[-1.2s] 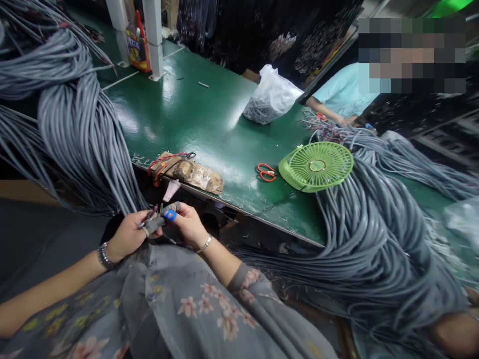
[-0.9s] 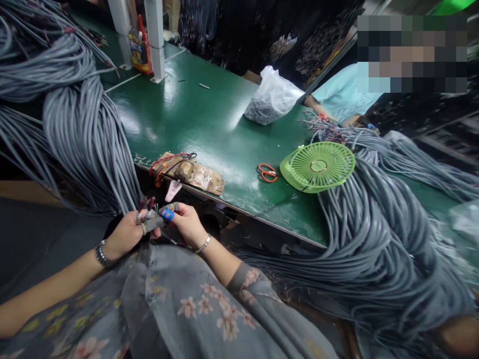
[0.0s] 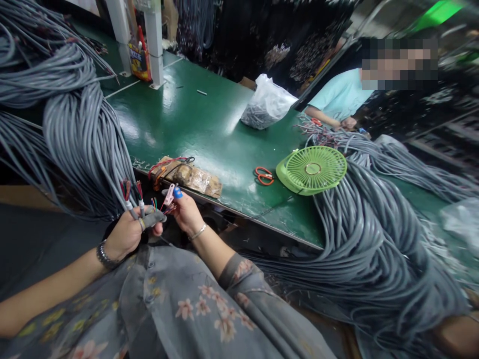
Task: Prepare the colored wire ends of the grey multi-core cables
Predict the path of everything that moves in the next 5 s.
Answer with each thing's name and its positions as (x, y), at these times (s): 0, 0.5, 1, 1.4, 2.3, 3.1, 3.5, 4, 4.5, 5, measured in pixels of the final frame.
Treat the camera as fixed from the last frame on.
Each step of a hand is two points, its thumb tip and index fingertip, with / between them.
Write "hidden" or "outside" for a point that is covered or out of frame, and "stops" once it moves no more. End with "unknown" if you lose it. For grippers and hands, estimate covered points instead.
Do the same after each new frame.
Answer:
bunch of grey cables with colored wire ends: (142, 208) (147, 209) (143, 218) (142, 218) (151, 224) (140, 212) (143, 209) (145, 208) (144, 210) (143, 218)
left hand: (164, 215)/(160, 225) (168, 216)/(162, 227) (163, 224)/(158, 237) (163, 222)/(157, 234) (159, 231)/(157, 239) (161, 219)/(158, 230) (167, 216)/(161, 226) (166, 216)/(161, 226) (167, 217)/(161, 228) (164, 224)/(158, 235)
right hand: (174, 185)/(166, 196) (177, 177)/(166, 190) (172, 213)/(164, 215) (158, 222)/(165, 221) (155, 220)/(161, 219) (177, 191)/(170, 205) (173, 183)/(167, 196) (175, 179)/(167, 191) (180, 180)/(163, 192) (166, 216)/(163, 215)

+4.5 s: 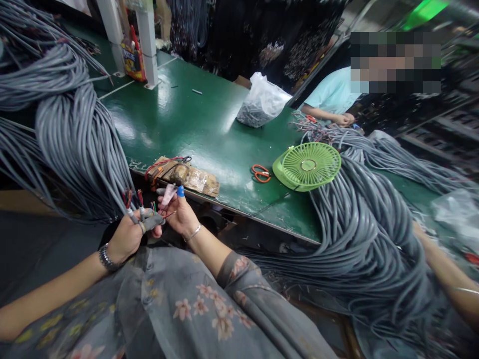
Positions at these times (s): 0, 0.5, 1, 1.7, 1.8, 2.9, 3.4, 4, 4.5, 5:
bunch of grey cables with colored wire ends: (141, 211) (141, 219) (147, 220) (145, 209) (145, 209) (147, 224) (144, 221) (134, 218) (146, 221) (139, 219)
left hand: (165, 217)/(159, 229) (162, 225)/(157, 236) (162, 226)/(156, 238) (166, 217)/(161, 225) (166, 217)/(161, 226) (160, 232)/(155, 239) (159, 227)/(156, 235) (157, 221)/(155, 229) (161, 229)/(155, 235) (159, 223)/(155, 230)
right hand: (177, 180)/(161, 193) (164, 217)/(162, 216) (159, 215)/(162, 218) (173, 178)/(165, 189) (174, 178)/(164, 189) (155, 224)/(160, 222) (154, 219)/(160, 218) (154, 216)/(159, 216) (150, 218)/(157, 219) (151, 212)/(157, 216)

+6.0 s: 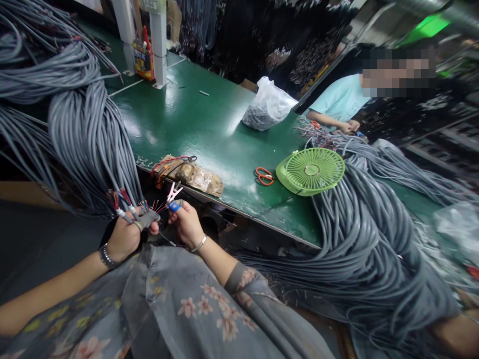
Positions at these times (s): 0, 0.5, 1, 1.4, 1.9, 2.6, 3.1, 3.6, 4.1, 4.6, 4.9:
bunch of grey cables with colored wire ends: (135, 211) (144, 200) (148, 202) (142, 207) (146, 203) (139, 203) (143, 203) (139, 203) (143, 204) (141, 213) (152, 216)
left hand: (157, 216)/(154, 223) (169, 211)/(164, 218) (170, 212)/(164, 220) (167, 215)/(163, 226) (168, 212)/(163, 219) (164, 212)/(159, 220) (166, 213)/(162, 220) (165, 210)/(162, 216) (166, 211)/(162, 217) (160, 217)/(157, 227) (166, 224)/(159, 233)
right hand: (168, 203)/(172, 209) (180, 176)/(167, 190) (183, 176)/(169, 188) (178, 180)/(168, 190) (177, 178)/(169, 188) (175, 179)/(167, 190) (181, 178)/(167, 189) (178, 179)/(172, 191) (178, 176)/(168, 189) (166, 205)/(162, 208) (157, 217)/(160, 214)

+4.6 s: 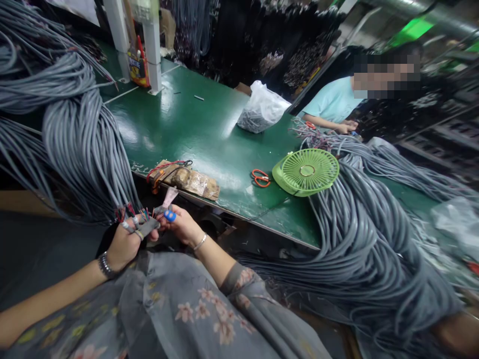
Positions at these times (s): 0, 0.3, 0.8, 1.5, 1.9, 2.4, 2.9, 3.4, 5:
bunch of grey cables with colored wire ends: (138, 219) (149, 222) (141, 218) (146, 209) (143, 210) (139, 215) (144, 213) (138, 219) (128, 239)
left hand: (156, 223)/(154, 233) (162, 230)/(157, 239) (161, 224)/(157, 233) (167, 216)/(163, 224) (165, 219)/(161, 228) (163, 221)/(160, 227) (166, 218)/(161, 226) (161, 221)/(160, 226) (124, 230)/(138, 225)
right hand: (163, 210)/(159, 213) (153, 223)/(157, 220) (160, 214)/(164, 219) (174, 180)/(164, 193) (183, 183)/(164, 194) (174, 185)/(165, 195) (172, 184)/(165, 194) (178, 194)/(172, 204) (162, 229)/(157, 227)

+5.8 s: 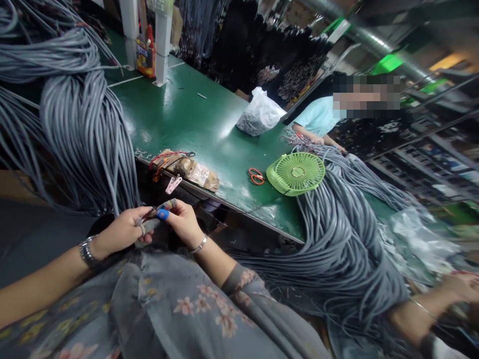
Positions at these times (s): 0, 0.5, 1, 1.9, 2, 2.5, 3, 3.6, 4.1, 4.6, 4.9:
bunch of grey cables with colored wire ends: (148, 215) (139, 213) (140, 214) (140, 209) (142, 207) (149, 202) (148, 204) (146, 204) (147, 205) (143, 207) (147, 201)
left hand: (158, 228)/(154, 225) (160, 217)/(155, 221) (161, 222)/(153, 225) (162, 213)/(155, 217) (165, 211)/(158, 215) (170, 207)/(163, 210) (168, 208)/(162, 214) (167, 208)/(158, 212) (168, 209)/(161, 213) (165, 210)/(155, 216) (167, 204)/(160, 211)
right hand: (154, 213)/(161, 211) (156, 206)/(160, 210) (149, 210)/(159, 214) (180, 182)/(167, 197) (180, 175)/(164, 190) (173, 173)/(165, 183) (178, 173)/(165, 184) (174, 174)/(165, 185) (177, 173)/(164, 183) (171, 176)/(165, 185) (175, 171)/(163, 183)

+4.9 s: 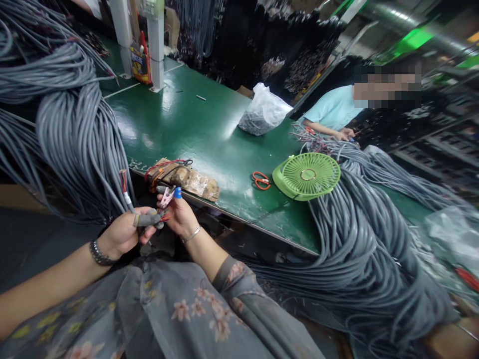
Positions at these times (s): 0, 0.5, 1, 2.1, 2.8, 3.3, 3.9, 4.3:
bunch of grey cables with colored wire ends: (141, 215) (142, 217) (138, 224) (139, 229) (139, 222) (135, 229) stops

